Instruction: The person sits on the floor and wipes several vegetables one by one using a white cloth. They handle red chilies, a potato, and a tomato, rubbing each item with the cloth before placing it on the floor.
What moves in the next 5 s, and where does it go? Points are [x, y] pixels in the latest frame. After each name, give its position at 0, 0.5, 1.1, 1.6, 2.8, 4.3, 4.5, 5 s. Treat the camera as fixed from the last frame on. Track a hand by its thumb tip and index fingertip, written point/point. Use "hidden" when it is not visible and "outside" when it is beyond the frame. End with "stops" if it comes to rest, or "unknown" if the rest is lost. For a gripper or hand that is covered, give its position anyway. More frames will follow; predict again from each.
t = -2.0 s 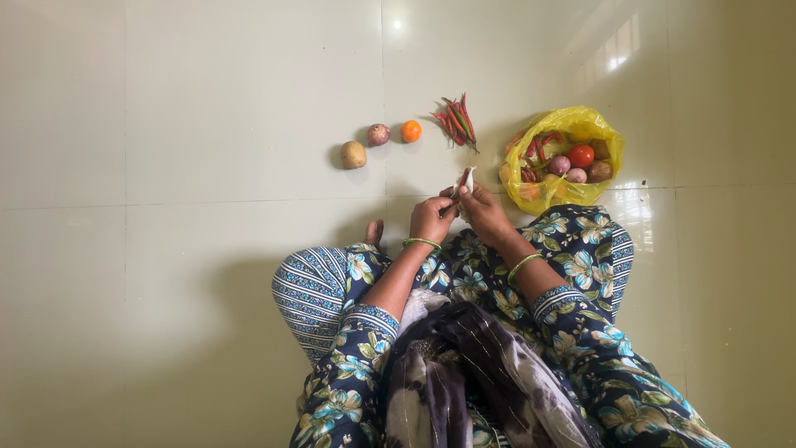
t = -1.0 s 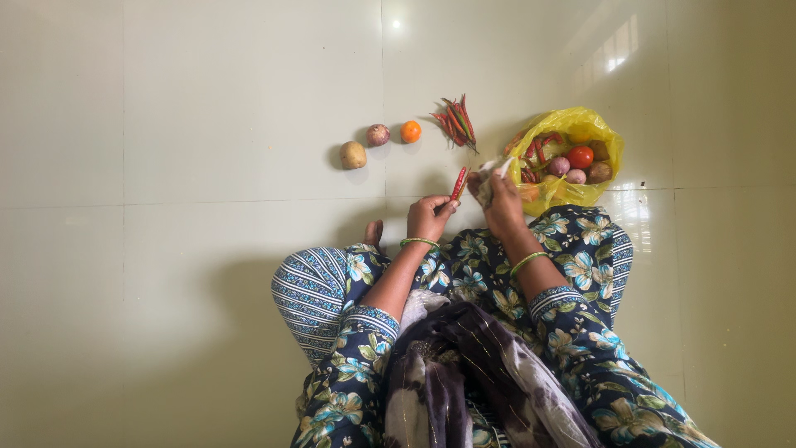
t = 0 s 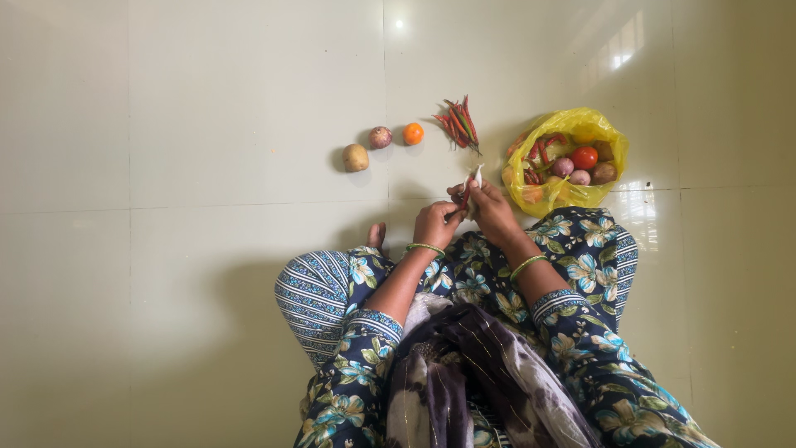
white cloth: [476, 182] [498, 174] [459, 190] [477, 184] [469, 193] [482, 194] [470, 197] [466, 199]
red chili: [466, 193] [478, 202] [453, 181] [465, 193] stops
left hand: [464, 213]/[463, 208] [471, 221]/[468, 217] [454, 202]/[452, 197] [462, 212]/[460, 209] [460, 218]/[457, 214] stops
right hand: [474, 184]/[460, 188] [503, 172]/[492, 175] [457, 196]/[445, 197] [476, 184]/[461, 189] [467, 198]/[453, 202] [498, 184]/[475, 180] [476, 195]/[458, 189] [461, 203]/[450, 208]

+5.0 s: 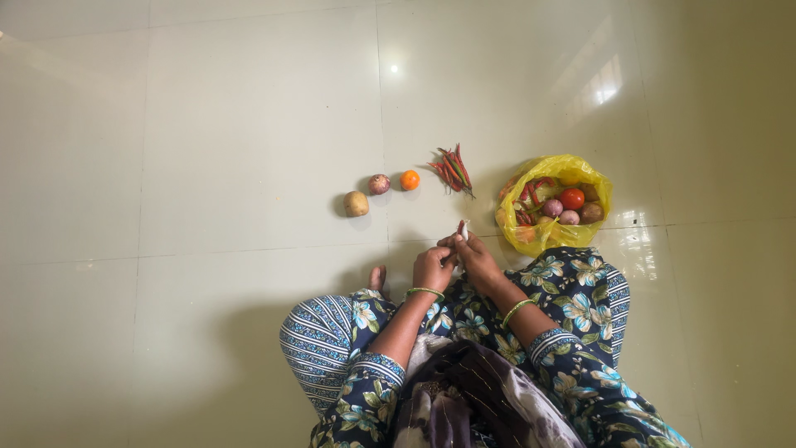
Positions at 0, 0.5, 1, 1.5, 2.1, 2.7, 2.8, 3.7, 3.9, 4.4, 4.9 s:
white cloth: [464, 233] [496, 221] [466, 231] [465, 198] [440, 163] [435, 168] [435, 169] [502, 219] [542, 208] [545, 205] [526, 206]
red chili: [459, 231] [464, 238] [450, 223] [454, 197] [434, 167] hidden hidden [447, 177] stops
left hand: [457, 256]/[455, 252] [461, 255]/[458, 252] [449, 242]/[446, 240] [449, 245]/[441, 231] [449, 243]/[445, 232] [454, 251]/[449, 241] [453, 251]/[450, 241] [457, 256]/[454, 246] [456, 261]/[455, 250] [442, 268]/[441, 256] [439, 270]/[439, 258]
right hand: [459, 237]/[448, 242] [497, 213]/[487, 217] [448, 240]/[450, 237] [452, 207]/[458, 202] [430, 166]/[448, 160] [430, 175]/[447, 157] [431, 175]/[446, 154] [497, 229]/[511, 222] [541, 213]/[554, 205] [548, 205]/[551, 189] [521, 219]/[531, 217]

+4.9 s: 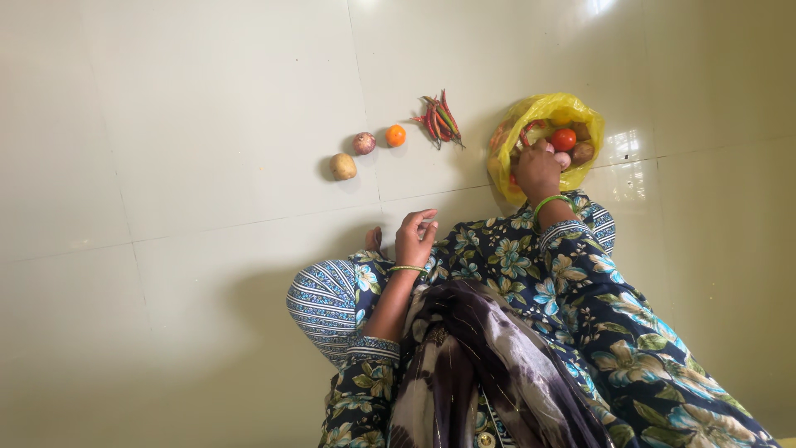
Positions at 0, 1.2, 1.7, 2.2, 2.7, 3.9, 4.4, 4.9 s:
white cloth: [522, 149] hidden [457, 194] [445, 204] [460, 194] [455, 195] [438, 208] [459, 209]
red-orange tomato: [514, 180] [507, 177] [451, 217] [455, 217] [460, 216] [458, 213] [444, 212] [465, 219]
left hand: [435, 224]/[434, 211] [437, 229]/[437, 218] [449, 225]/[444, 207] [458, 228]/[456, 204] [451, 226]/[456, 204] [454, 227]/[445, 207] [450, 223]/[439, 199] [464, 234]/[452, 211]
right hand: [518, 163]/[528, 160] [498, 184]/[513, 165] [454, 239]/[452, 201] [451, 237]/[444, 209] [471, 216]/[459, 187] [482, 212]/[455, 189] [455, 250]/[446, 202] [487, 202]/[451, 206]

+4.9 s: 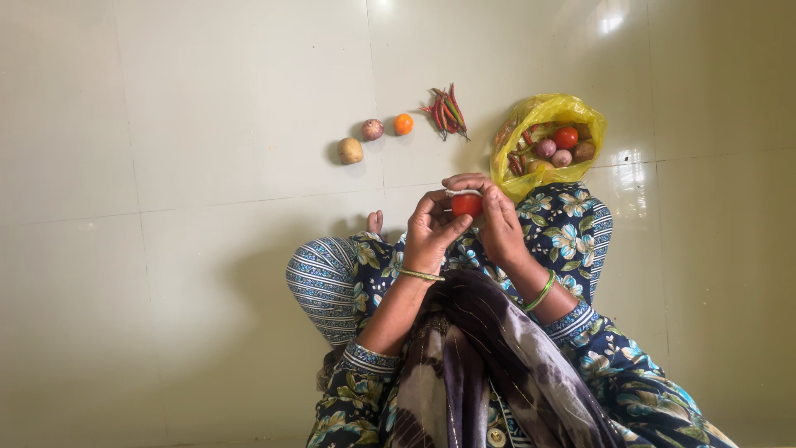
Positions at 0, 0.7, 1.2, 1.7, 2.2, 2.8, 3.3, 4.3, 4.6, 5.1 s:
white cloth: [463, 192] [450, 181] [458, 196] [461, 182] [455, 183] [462, 188] [457, 178] [462, 191] [462, 182] [454, 188]
red-orange tomato: [466, 204] [438, 192] [463, 209] [465, 202] [446, 194] [467, 203] [451, 193] [468, 205] [464, 199] [444, 191]
left hand: [465, 219]/[454, 195] [451, 202]/[434, 178] [459, 211]/[461, 192] [462, 214]/[449, 195] [455, 203]/[441, 178] [466, 215]/[452, 191] [457, 205]/[439, 181] [463, 214]/[453, 197] [461, 210]/[447, 195] [453, 201]/[439, 179]
right hand: [492, 185]/[455, 189] [464, 223]/[452, 182] [481, 197]/[450, 192] [502, 184]/[461, 177] [474, 218]/[458, 178] [496, 186]/[455, 184] [478, 209]/[465, 174] [502, 178]/[455, 189] [497, 186]/[458, 180] [471, 221]/[459, 179]

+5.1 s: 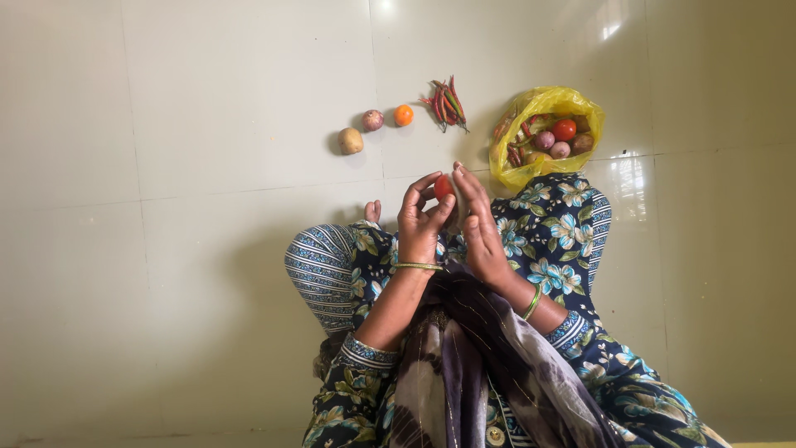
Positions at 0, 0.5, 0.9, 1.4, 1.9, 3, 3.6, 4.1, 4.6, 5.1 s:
white cloth: [453, 184] [465, 188] [476, 174] [476, 182] [469, 169] [453, 128] [473, 133] [449, 122] [466, 133] [465, 152]
red-orange tomato: [443, 188] [468, 200] [467, 187] [462, 183] [478, 190] [476, 158] [460, 138] [444, 154] [465, 155] [448, 149]
left hand: [451, 199]/[438, 176] [466, 210]/[460, 185] [464, 199]/[452, 172] [468, 196]/[455, 166] [476, 206]/[466, 173] [480, 173]/[476, 145] [457, 155]/[445, 121] [459, 163]/[445, 130] [464, 170]/[456, 139] [457, 160]/[439, 136]
right hand: [469, 217]/[458, 175] [497, 181]/[453, 182] [507, 176]/[465, 157] [496, 195]/[471, 160] [517, 154]/[451, 153] [508, 148]/[464, 141] [491, 157]/[476, 122] [459, 173]/[447, 131] [499, 146]/[465, 126] [472, 177]/[477, 136]

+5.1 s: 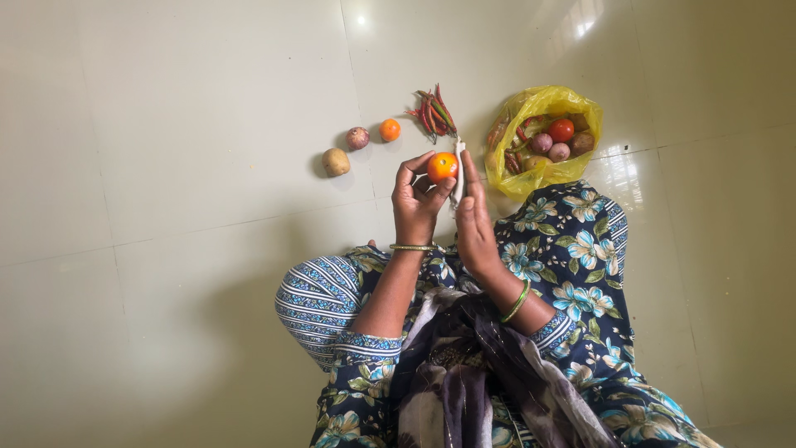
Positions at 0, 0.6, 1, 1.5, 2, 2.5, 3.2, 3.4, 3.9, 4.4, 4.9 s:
white cloth: [459, 172] [466, 167] [466, 159] [456, 170] [460, 175] [470, 189] [464, 173] [469, 200] [452, 196] [449, 188] [449, 188]
red-orange tomato: [443, 168] [470, 187] [469, 180] [449, 174] [468, 191] [456, 168] [463, 190] [460, 183] [435, 171] [404, 156] [395, 145]
left hand: [452, 178]/[433, 156] [474, 198]/[465, 168] [465, 192]/[457, 164] [458, 186]/[448, 160] [463, 194]/[463, 177] [466, 178]/[446, 155] [472, 204]/[458, 179] [468, 197]/[452, 173] [448, 176]/[429, 155] [417, 160]/[401, 139] [409, 152]/[379, 124]
right hand: [467, 196]/[469, 155] [493, 171]/[461, 168] [496, 166]/[466, 154] [466, 190]/[455, 165] [490, 163]/[454, 169] [489, 177]/[467, 159] [483, 172]/[458, 167] [484, 173]/[458, 166] [456, 184]/[442, 175] stops

